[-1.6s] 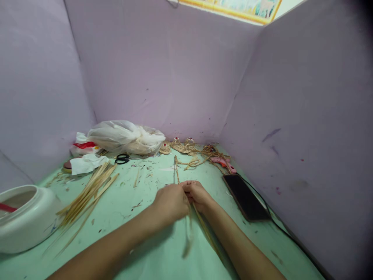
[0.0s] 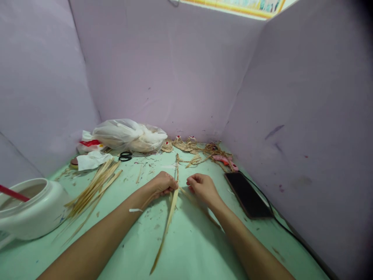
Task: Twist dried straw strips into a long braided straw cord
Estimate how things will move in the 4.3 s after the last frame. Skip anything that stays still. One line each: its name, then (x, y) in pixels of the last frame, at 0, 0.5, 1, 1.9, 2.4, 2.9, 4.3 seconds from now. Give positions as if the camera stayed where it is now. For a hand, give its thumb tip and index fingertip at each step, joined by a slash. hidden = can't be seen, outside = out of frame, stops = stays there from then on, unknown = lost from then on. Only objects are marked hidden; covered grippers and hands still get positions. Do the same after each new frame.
braided straw cord with loose ends: (177, 181) (177, 181) (178, 172) (178, 182) (176, 182) stops
left hand: (178, 188)/(173, 188) (175, 190)/(174, 192) (182, 192)/(181, 194) (180, 194)/(180, 197) (175, 193)/(174, 195) (175, 192)/(173, 194) (175, 192)/(172, 192)
right hand: (187, 180)/(186, 184) (180, 190)/(180, 191) (182, 188)/(182, 187) (183, 193)/(184, 195) (177, 199)/(176, 203) (178, 190)/(176, 190) (181, 173)/(179, 174)

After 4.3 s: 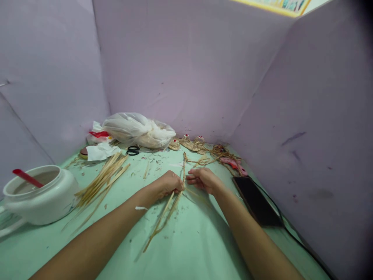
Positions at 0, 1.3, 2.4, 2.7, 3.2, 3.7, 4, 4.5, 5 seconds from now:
right hand: (189, 172)/(187, 173) (189, 193)/(188, 192) (185, 192)/(187, 191) (188, 194)/(186, 193) (185, 200)/(184, 201) (198, 200)/(199, 202) (184, 195)/(182, 190) (187, 193)/(187, 195) (187, 192)/(188, 192)

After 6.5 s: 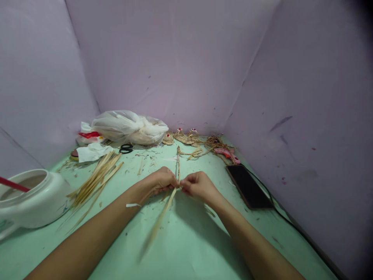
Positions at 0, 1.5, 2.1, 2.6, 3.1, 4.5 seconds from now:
single dried straw strip: hidden hidden (104, 181) (147, 192) (154, 198) (157, 199)
left hand: (179, 187)/(174, 187) (133, 152)/(132, 154) (118, 168)/(117, 165) (167, 179)/(163, 180) (173, 190)/(173, 190) (171, 191)/(174, 191)

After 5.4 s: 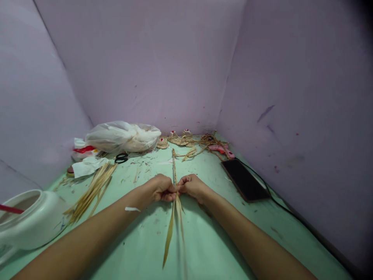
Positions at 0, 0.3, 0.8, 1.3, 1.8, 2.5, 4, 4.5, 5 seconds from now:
single dried straw strip: (182, 227) (182, 232) (192, 223) (215, 210) (198, 211) hidden hidden hidden hidden
right hand: (178, 191)/(179, 189) (179, 190)/(179, 189) (176, 186)/(178, 187) (175, 188)/(179, 188) (182, 191)/(182, 193) (173, 198)/(176, 204) (174, 190)/(174, 192) (175, 192)/(176, 198) (179, 195)/(178, 200)

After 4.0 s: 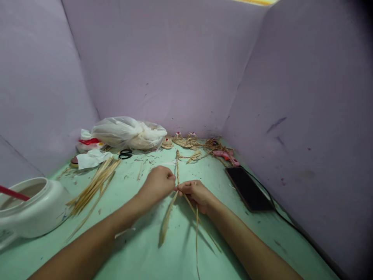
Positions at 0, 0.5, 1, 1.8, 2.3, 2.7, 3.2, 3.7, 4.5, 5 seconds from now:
left hand: (177, 189)/(176, 192) (178, 195)/(177, 198) (176, 196)/(176, 198) (175, 194)/(173, 195) (173, 194)/(172, 198) unknown
right hand: (179, 192)/(178, 194) (179, 194)/(179, 200) (182, 197)/(181, 202) (178, 190)/(177, 195) (180, 195)/(182, 194) (181, 196)/(181, 193) (182, 193)/(183, 194) (184, 198)/(183, 201) (182, 194)/(182, 194) (182, 198)/(182, 199)

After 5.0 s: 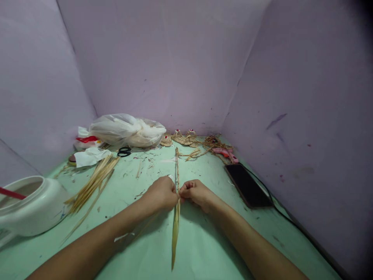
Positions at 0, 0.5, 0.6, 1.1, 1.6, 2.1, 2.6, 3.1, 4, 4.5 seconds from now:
right hand: (182, 195)/(182, 196) (180, 196)/(180, 196) (179, 196)/(180, 197) (181, 198)/(182, 200) (181, 208)/(178, 211) (185, 183)/(185, 190) (181, 201)/(182, 202) (181, 201)/(181, 200) (182, 211)/(178, 216) (180, 195)/(181, 197)

